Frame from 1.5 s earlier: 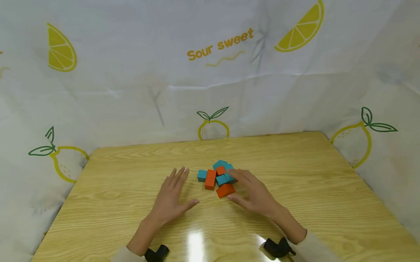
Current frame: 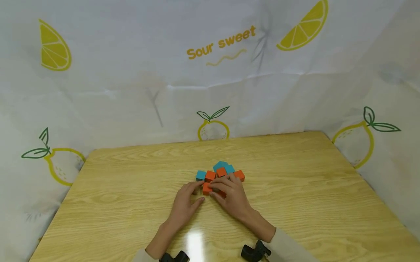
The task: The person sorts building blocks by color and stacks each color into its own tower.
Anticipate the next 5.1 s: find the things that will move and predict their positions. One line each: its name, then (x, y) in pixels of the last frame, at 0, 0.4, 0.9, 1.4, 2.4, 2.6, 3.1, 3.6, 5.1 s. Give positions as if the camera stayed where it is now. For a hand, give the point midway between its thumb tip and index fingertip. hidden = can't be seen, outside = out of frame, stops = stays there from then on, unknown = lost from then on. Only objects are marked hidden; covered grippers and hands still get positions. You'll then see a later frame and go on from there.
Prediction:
orange cube block: (207, 188) (207, 190) (209, 191) (201, 195) (187, 196) stops
left hand: (209, 191) (210, 191) (211, 193) (203, 198) (189, 199) stops
right hand: (214, 190) (213, 191) (213, 191) (206, 196) (193, 198) (193, 199) (193, 199) (192, 199) (245, 175)

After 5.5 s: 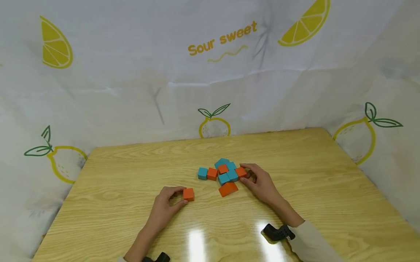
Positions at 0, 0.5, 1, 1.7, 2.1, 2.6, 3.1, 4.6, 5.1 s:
orange cube block: (241, 172) (241, 173) (242, 172) (231, 171) (220, 176) (197, 185) (195, 190) (192, 190) (191, 190)
right hand: (245, 173) (246, 175) (248, 173) (237, 172) (224, 177) (203, 186) (200, 191) (197, 190) (199, 185)

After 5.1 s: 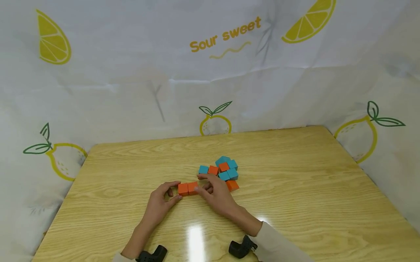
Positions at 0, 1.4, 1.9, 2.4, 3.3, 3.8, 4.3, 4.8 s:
orange cube block: (213, 170) (213, 171) (213, 171) (213, 171) (199, 175) (187, 181) (183, 184) (181, 185)
right hand: (201, 183) (216, 172) (216, 172) (216, 170) (202, 176) (191, 181) (187, 183) (185, 185)

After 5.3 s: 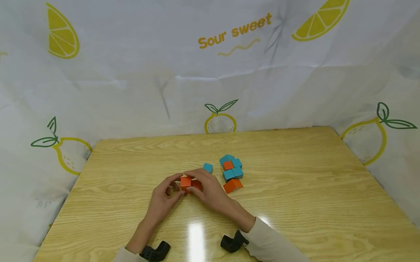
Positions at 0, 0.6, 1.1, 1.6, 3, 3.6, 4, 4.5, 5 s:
right hand: (190, 182) (190, 182) (199, 176) (211, 167) (235, 161) (232, 162) stops

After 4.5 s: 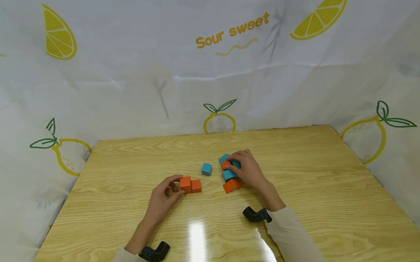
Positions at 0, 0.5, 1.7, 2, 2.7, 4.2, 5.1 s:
orange cube block: (226, 165) (225, 165) (225, 163) (225, 162) (215, 166) (195, 180) (195, 181)
right hand: (231, 164) (230, 164) (229, 163) (229, 161) (219, 166) (201, 181) (201, 182)

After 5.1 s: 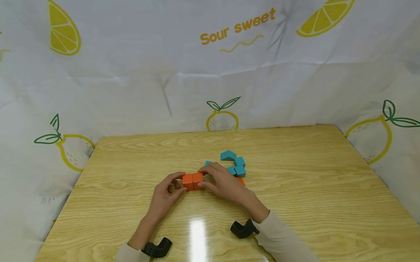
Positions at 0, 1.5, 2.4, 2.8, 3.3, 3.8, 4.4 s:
orange trapezoid block: (241, 181) (241, 181) (241, 181) (232, 185) (232, 186) (231, 189) (230, 190)
right hand: (204, 180) (211, 174) (239, 180) (241, 184) (239, 184) (239, 188) (238, 189)

